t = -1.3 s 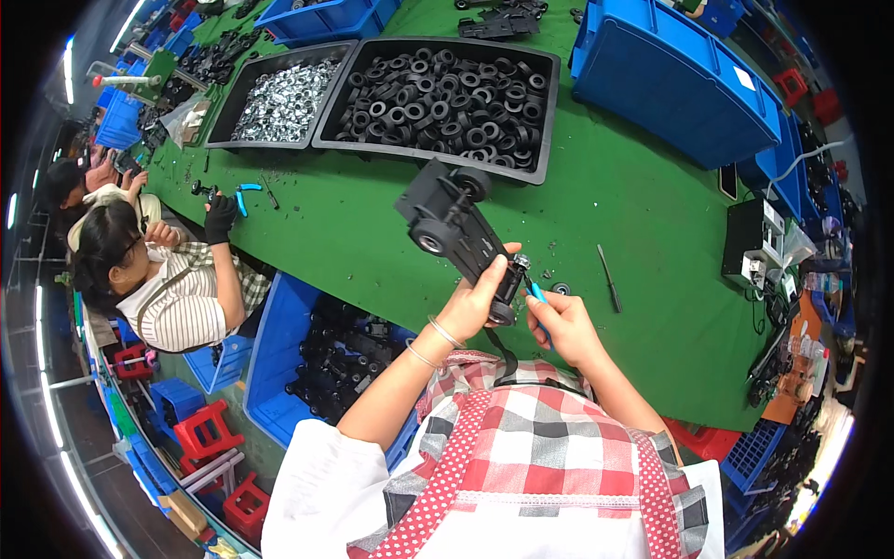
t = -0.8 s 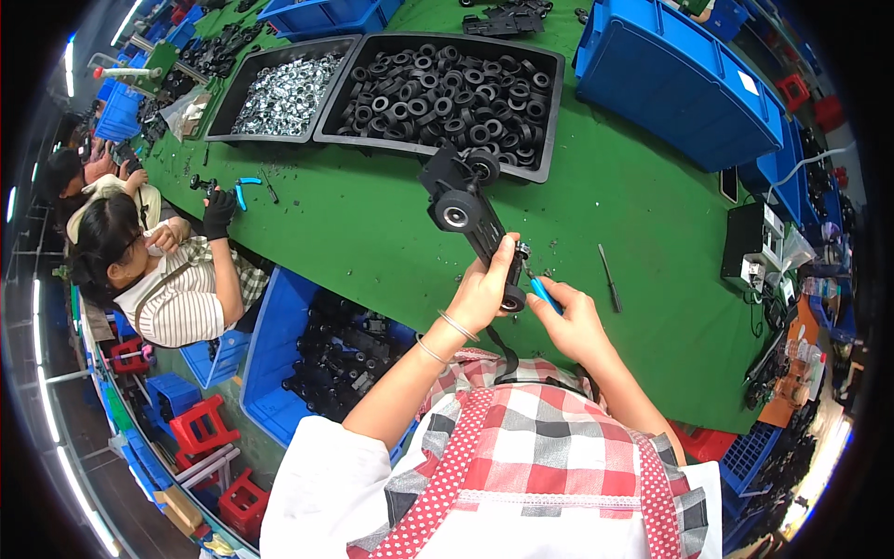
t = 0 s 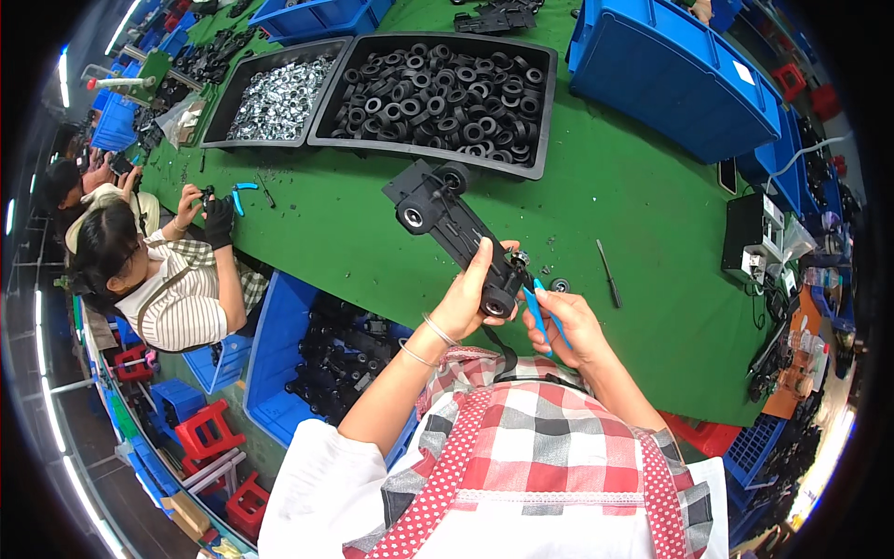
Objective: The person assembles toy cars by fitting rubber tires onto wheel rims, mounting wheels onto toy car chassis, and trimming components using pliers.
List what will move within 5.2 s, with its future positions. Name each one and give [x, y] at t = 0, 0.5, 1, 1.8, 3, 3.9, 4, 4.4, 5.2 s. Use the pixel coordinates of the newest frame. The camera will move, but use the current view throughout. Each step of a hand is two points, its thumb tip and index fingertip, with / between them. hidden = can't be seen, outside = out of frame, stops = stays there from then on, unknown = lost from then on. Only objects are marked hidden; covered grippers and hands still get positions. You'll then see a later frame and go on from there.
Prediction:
black toy car chassis with wheels: [455, 231] [465, 223] [480, 235] [475, 224] [473, 212] [514, 233] [500, 225] [464, 220] [463, 236]
blue-handled cutting pliers: [539, 305] [533, 288] [534, 285] [537, 298] stops
left hand: [484, 237]/[517, 247] [492, 236]/[511, 247] [507, 252]/[509, 249] [501, 240]/[513, 241] [499, 269]/[505, 243] [516, 279]/[510, 241] [515, 275]/[512, 246] [501, 272]/[507, 240] [506, 287]/[505, 257]
right hand: [541, 289]/[524, 299] [529, 295]/[524, 291] [530, 290]/[526, 304] [536, 282]/[521, 297] [530, 304]/[540, 286] [532, 283]/[522, 298] [536, 284]/[521, 300] [526, 300]/[537, 284] [535, 298]/[526, 312]

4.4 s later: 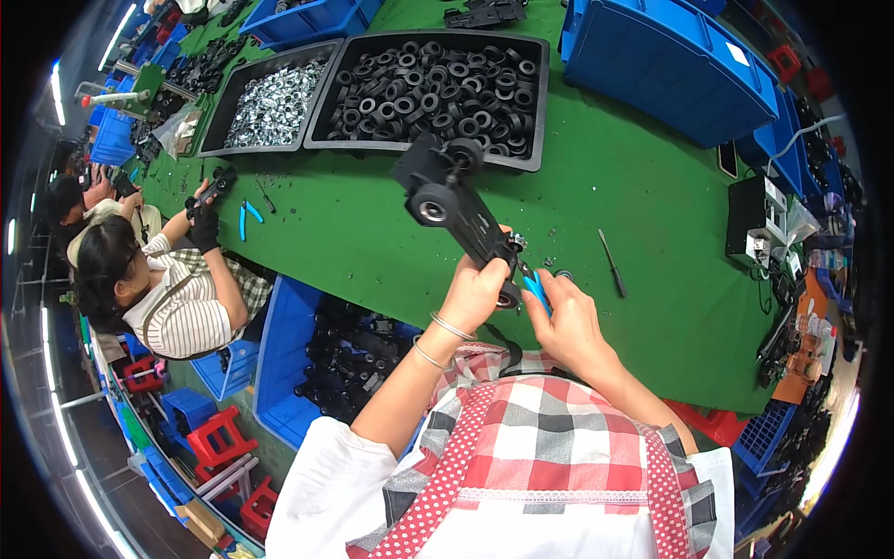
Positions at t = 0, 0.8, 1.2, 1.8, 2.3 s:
black toy car chassis with wheels: [462, 215] [462, 232] [460, 249] [476, 266] [424, 282]
blue-handled cutting pliers: [536, 289] [539, 292] [531, 302] [526, 320] [568, 306]
left hand: [502, 266]/[507, 234] [508, 281]/[506, 251] [505, 294]/[500, 266] [502, 310]/[498, 279] [465, 310]/[468, 293]
right hand: [529, 294]/[539, 276] [537, 291]/[530, 306] [530, 304]/[521, 313] [523, 329]/[528, 323] [563, 311]/[575, 290]

